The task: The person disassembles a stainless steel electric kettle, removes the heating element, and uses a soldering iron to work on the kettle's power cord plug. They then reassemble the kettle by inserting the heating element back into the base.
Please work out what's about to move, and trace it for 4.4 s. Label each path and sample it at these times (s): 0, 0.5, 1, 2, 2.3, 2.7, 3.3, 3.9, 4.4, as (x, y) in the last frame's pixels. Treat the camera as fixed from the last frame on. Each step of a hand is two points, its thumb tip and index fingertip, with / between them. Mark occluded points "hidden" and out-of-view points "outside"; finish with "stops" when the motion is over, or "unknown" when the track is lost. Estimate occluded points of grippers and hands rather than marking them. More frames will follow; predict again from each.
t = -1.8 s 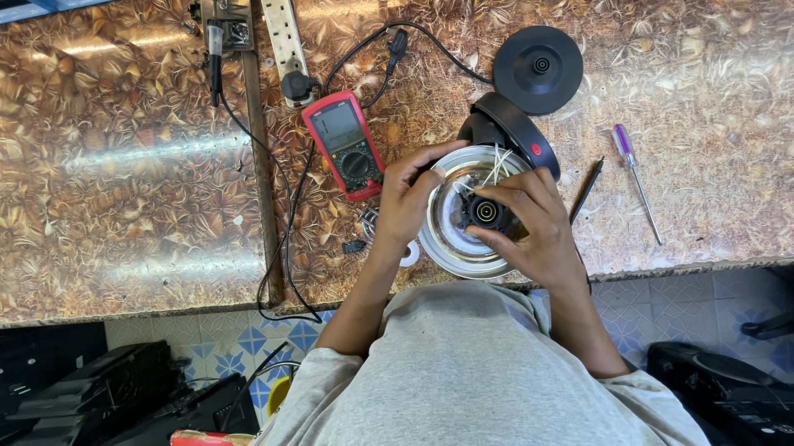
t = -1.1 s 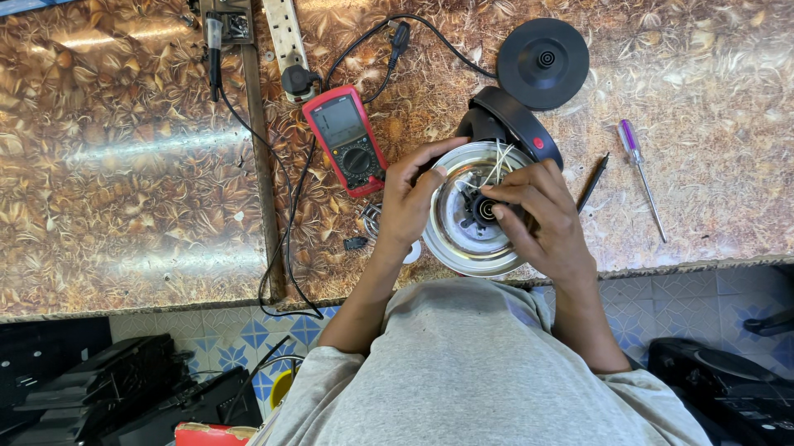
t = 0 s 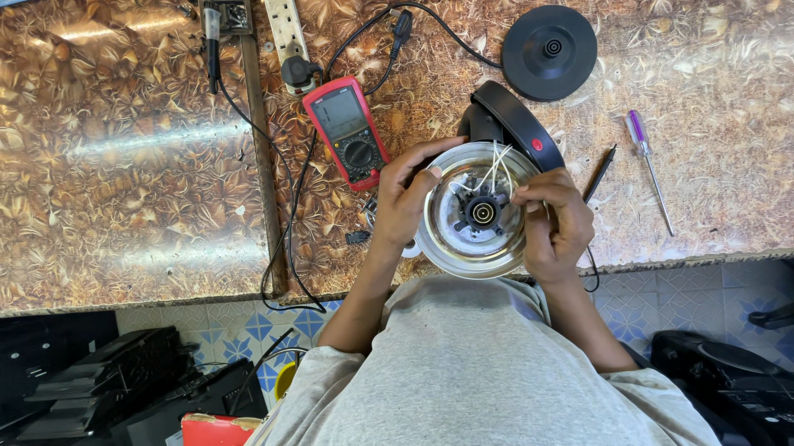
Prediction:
stainless steel electric kettle: (480, 206) (476, 215) (475, 215) (473, 217) (474, 214) (485, 192) (482, 172) (460, 176) (443, 184)
left hand: (440, 172)/(459, 138) (443, 183)/(453, 151) (448, 186)/(450, 152) (450, 189)/(448, 154) (450, 187)/(448, 152) (437, 186)/(446, 142) (435, 180)/(457, 149) (413, 168)/(433, 144) (442, 207)/(420, 159)
right hand: (536, 199)/(515, 193) (534, 210)/(515, 211) (531, 211)/(512, 212) (531, 198)/(510, 206) (532, 198)/(507, 208) (539, 146)/(515, 150) (563, 153)/(546, 142) (499, 207)/(488, 179) (462, 251)/(478, 198)

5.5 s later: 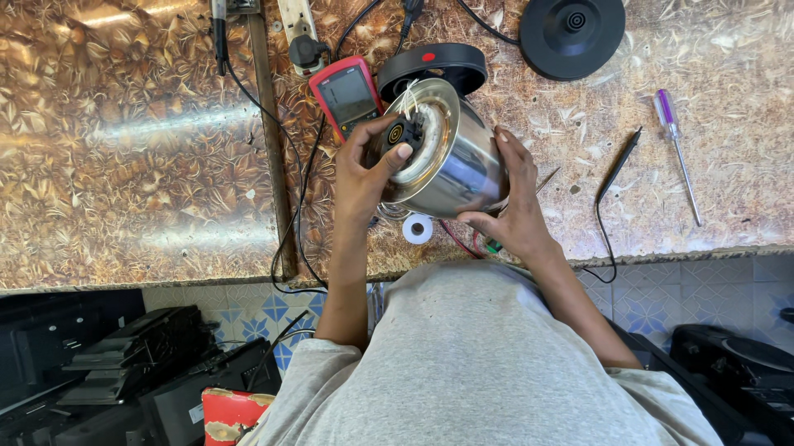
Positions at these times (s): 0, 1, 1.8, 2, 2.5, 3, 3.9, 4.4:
stainless steel electric kettle: (442, 151) (503, 149) (517, 149) (510, 144) (506, 142) (508, 144) (516, 144) (518, 145)
left hand: (410, 149)/(395, 118) (477, 185)/(471, 136) (479, 202)/(486, 175) (486, 204)/(491, 192) (488, 211)/(490, 199) stops
right hand: (453, 222)/(500, 135) (576, 174)/(586, 121) (553, 140)/(544, 104) (566, 117)/(548, 93) (578, 104)/(563, 97) (581, 111)/(566, 104) (589, 117)/(572, 114) (591, 120)/(574, 115)

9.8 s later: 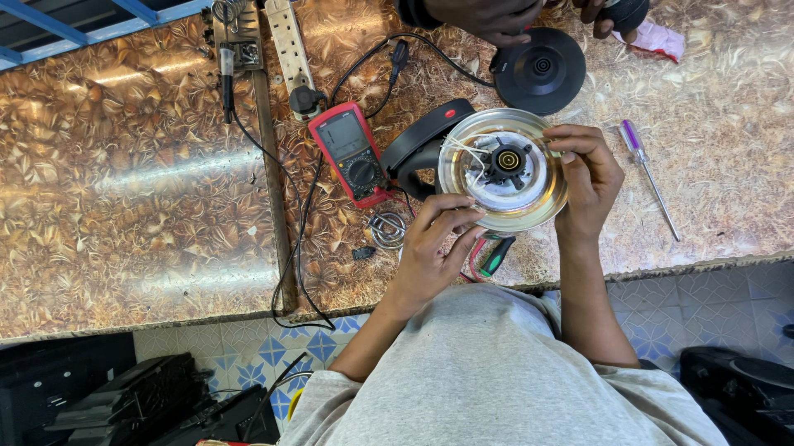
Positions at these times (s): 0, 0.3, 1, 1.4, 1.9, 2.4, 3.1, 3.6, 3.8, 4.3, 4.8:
stainless steel electric kettle: (500, 170) (500, 169) (502, 171) (501, 171) (492, 172) (482, 164) (479, 167) (479, 167) (479, 169) (479, 173) (475, 176)
grey wireless microphone body: (521, 25) (521, 25) (521, 25) (521, 25) (521, 25) (521, 25) (521, 25) (521, 25) (521, 25) (521, 25) outside
left hand: (481, 226)/(481, 215) (481, 226)/(481, 215) (478, 228)/(481, 217) (479, 233)/(480, 218) (455, 225)/(467, 216) (435, 215)/(449, 204) (434, 217)/(449, 205) (433, 219)/(448, 205) (432, 220)/(447, 206) (429, 223)/(444, 210) (429, 223)/(441, 214)
right hand: (564, 149)/(551, 146) (563, 152)/(549, 147) (565, 154)/(551, 149) (565, 157)/(550, 152) (561, 161)/(539, 156) (556, 161)/(523, 157) (556, 164)/(522, 159) (554, 165)/(522, 160) (554, 167)/(523, 161) (556, 136)/(537, 133) outside

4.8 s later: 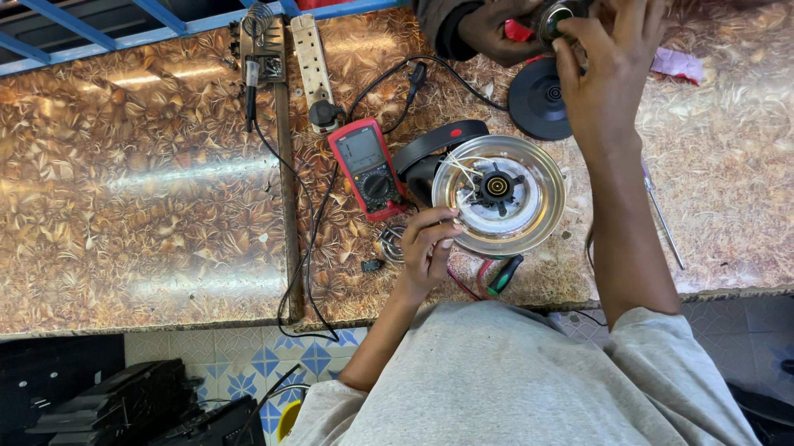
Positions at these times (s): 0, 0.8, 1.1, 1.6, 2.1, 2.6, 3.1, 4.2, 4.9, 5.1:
stainless steel electric kettle: (495, 195) (495, 194) (494, 195) (495, 195) (485, 228) stops
grey wireless microphone body: (556, 22) (547, 29) (537, 41) (527, 63) (458, 136) (502, 140) (498, 147) (473, 153) (498, 166) (495, 191)
left hand: (445, 237)/(456, 230) (445, 236)/(458, 225) (445, 237)/(458, 226) (441, 235)/(460, 226) (446, 191)/(416, 164) (504, 155)/(490, 111) (443, 134)/(460, 137) (418, 147)/(441, 118) (498, 194)/(483, 132) (540, 204)/(516, 146)
right hand: (558, 28)/(568, 24) (544, 52)/(559, 31) (532, 59)/(545, 53) (541, 111)/(552, 109) (497, 173)/(505, 169) (543, 178)/(557, 149) (613, 164)/(638, 125) (564, 160)/(564, 158) (564, 153)/(596, 104) (518, 164)/(531, 122)

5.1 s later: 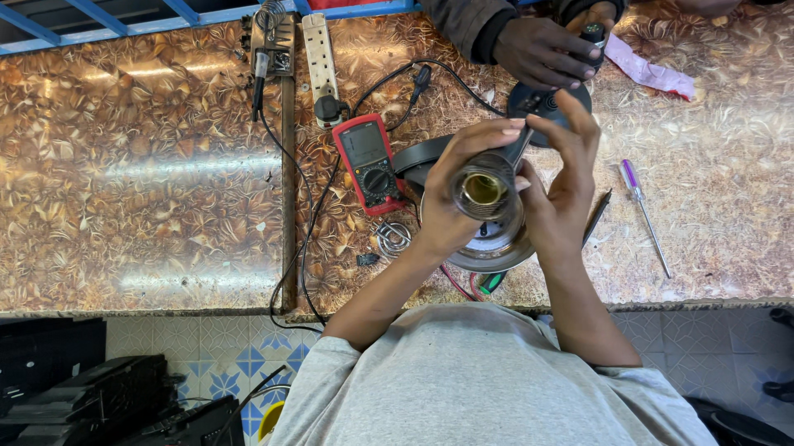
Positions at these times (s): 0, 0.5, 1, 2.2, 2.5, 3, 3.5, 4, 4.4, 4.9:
left hand: (535, 191)/(514, 135) (519, 168)/(511, 123) (510, 161)/(506, 118) (499, 160)/(500, 119) (497, 162)/(499, 119) (481, 166)/(496, 122) (480, 166)/(494, 123) (480, 169)/(495, 121) stops
right hand: (515, 156)/(530, 116) (507, 164)/(509, 113) (499, 161)/(501, 114) (496, 169)/(494, 121) (496, 170)/(494, 123) (509, 176)/(502, 124) (509, 178)/(499, 127) (511, 183)/(496, 131) (529, 185)/(514, 150) (519, 177)/(479, 179)

